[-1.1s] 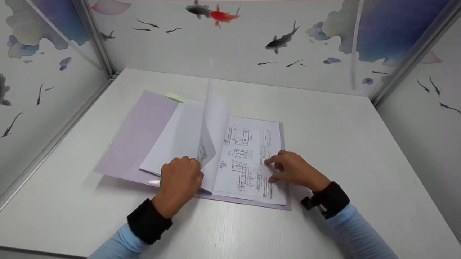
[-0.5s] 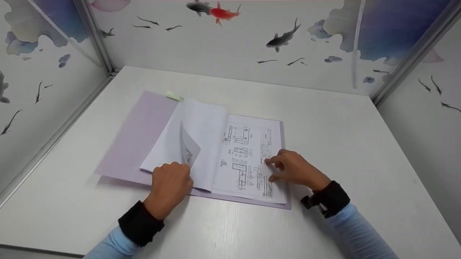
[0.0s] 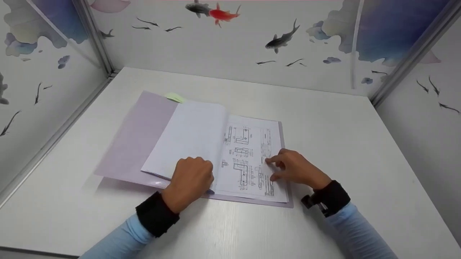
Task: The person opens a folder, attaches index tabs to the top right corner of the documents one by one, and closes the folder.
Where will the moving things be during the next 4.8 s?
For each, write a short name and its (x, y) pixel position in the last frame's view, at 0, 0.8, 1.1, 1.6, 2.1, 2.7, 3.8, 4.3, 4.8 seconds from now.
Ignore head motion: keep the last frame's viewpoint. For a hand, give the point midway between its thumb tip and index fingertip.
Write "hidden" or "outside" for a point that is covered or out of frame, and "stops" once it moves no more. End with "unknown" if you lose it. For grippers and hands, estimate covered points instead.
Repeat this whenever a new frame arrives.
small yellow-green index tab: hidden hidden hidden hidden (281, 137) (276, 127) stops
left hand: (206, 174) (260, 183) stops
right hand: (271, 171) (299, 167) (300, 165) (297, 154) (284, 138) (281, 122) (277, 122) (279, 123) (281, 123)

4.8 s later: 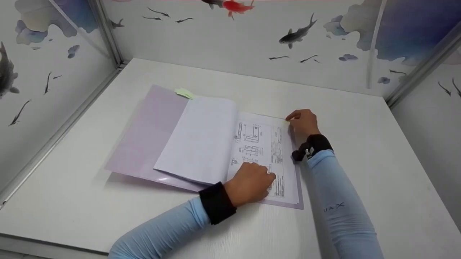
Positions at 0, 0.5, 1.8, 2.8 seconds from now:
translucent purple folder: (210, 147) (210, 147) (209, 148) (265, 133)
white document page: (201, 139) (201, 139) (201, 141) (283, 172)
small yellow-green index tab: (288, 122) (298, 125) stops
left hand: (268, 184) (267, 185) (126, 134) (267, 140)
right hand: (292, 122) (282, 151) (279, 161) (289, 155)

